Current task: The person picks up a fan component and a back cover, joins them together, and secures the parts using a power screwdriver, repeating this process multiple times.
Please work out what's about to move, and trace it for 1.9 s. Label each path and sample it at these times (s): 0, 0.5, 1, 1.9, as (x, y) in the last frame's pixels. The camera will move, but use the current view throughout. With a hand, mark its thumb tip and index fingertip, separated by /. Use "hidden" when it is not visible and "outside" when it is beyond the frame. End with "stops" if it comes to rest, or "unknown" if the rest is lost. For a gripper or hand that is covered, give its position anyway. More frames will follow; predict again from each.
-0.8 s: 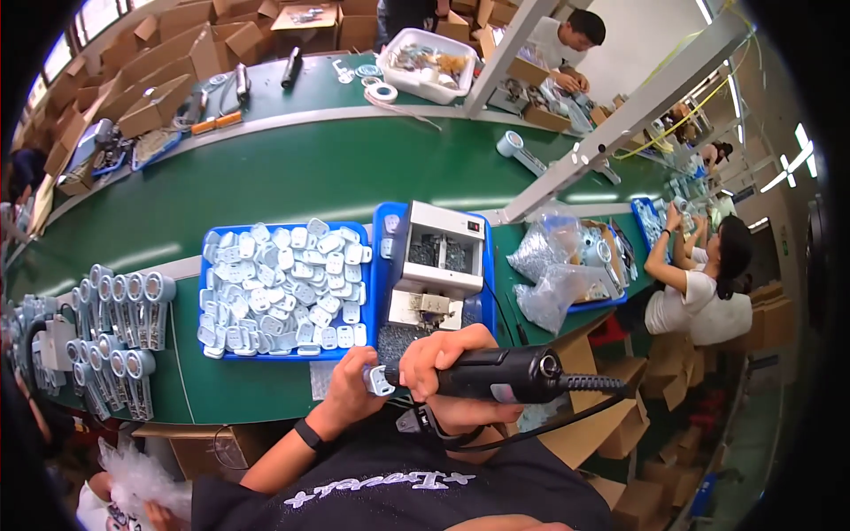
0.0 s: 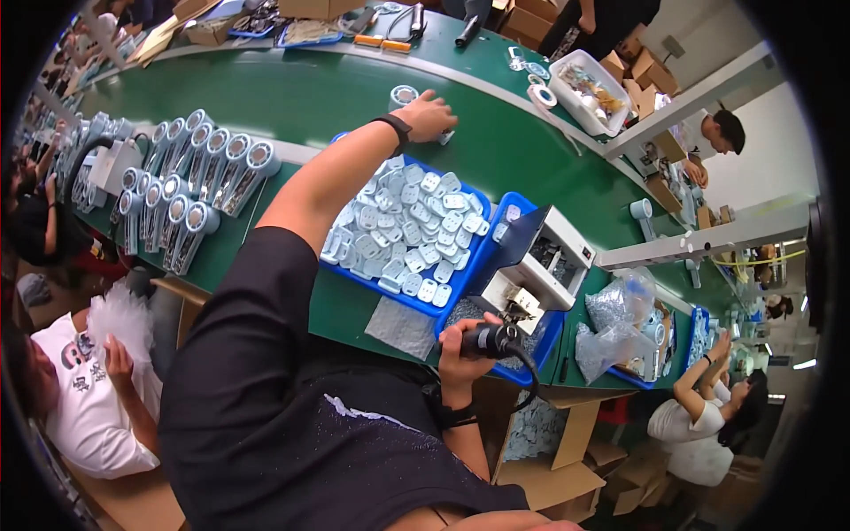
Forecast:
black power screwdriver: (486, 341) (448, 152) (426, 148) (506, 340)
light blue handheld fan body: (193, 234) (193, 234) (187, 237) (441, 356)
left hand: (440, 134)/(452, 126) (186, 241)/(159, 228) (167, 270)/(149, 261) (444, 374)/(447, 338)
right hand: (446, 328)/(484, 313) (445, 179)/(466, 165) (419, 178)/(443, 154) (474, 338)/(502, 319)

